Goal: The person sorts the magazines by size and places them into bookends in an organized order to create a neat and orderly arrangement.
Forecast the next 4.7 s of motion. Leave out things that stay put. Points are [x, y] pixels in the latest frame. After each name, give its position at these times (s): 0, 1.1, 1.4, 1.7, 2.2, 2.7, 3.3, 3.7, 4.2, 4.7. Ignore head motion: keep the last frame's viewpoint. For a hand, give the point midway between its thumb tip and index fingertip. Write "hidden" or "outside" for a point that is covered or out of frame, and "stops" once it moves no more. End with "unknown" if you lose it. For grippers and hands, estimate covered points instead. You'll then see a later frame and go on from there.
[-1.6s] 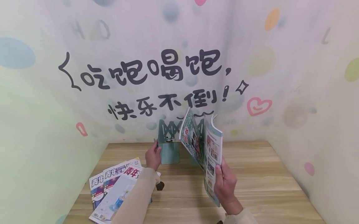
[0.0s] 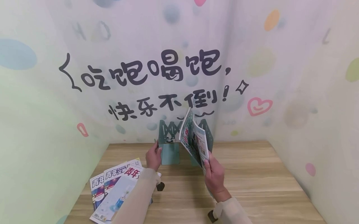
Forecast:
teal-green illustrated magazine: [203, 151] [198, 150] [198, 150] [199, 149] [201, 145] [201, 143] [201, 142] [201, 143] [200, 147] [203, 148]
right hand: [205, 155] [205, 160] [205, 160] [207, 157] [208, 153] [208, 150] [209, 149] [208, 152] [209, 156] [210, 161]

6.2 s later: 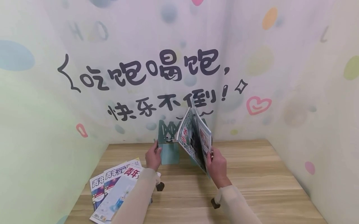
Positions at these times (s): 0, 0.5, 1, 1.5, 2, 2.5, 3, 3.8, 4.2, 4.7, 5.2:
teal-green illustrated magazine: [204, 139] [201, 138] [198, 137] [195, 136] [192, 136] [193, 138] [194, 139] stops
right hand: [208, 151] [207, 149] [205, 149] [203, 149] [197, 151] [197, 154] [203, 153] [209, 138] stops

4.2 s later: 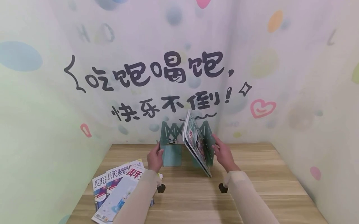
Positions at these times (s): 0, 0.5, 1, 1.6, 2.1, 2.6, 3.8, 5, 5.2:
left hand: [161, 145] [161, 145] [162, 144] [164, 144] [163, 145] [159, 149] [139, 163] [138, 174] [138, 173]

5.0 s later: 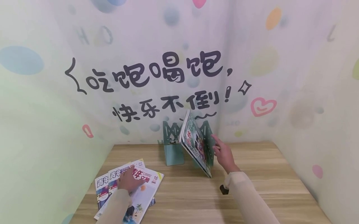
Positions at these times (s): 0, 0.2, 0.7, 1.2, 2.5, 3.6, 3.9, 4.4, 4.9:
white magazine with red title: [133, 197] [133, 197] [133, 197] [133, 198] [138, 196] [151, 184] [153, 179] [155, 176] [159, 169]
left hand: [139, 173] [139, 173] [137, 172] [131, 176] [141, 166] [148, 155] [148, 152] [148, 150] [148, 146]

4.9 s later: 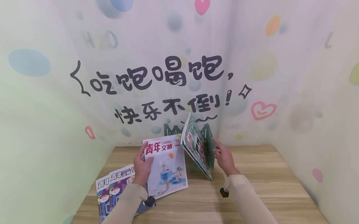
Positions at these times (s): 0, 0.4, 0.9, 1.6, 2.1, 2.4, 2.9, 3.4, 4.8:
white magazine with red title: [165, 166] [168, 164] [171, 160] [173, 161] [174, 159] [174, 153] [175, 149] [176, 148] [177, 145]
left hand: [149, 148] [151, 147] [156, 145] [158, 145] [160, 146] [160, 146] [162, 146] [164, 146] [168, 146]

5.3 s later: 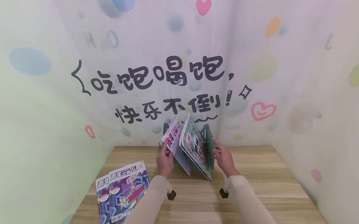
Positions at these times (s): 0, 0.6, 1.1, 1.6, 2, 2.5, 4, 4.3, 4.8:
left hand: [169, 145] [170, 148] [169, 151] [162, 154] [157, 156] [149, 159] [127, 170] [123, 173] [121, 176]

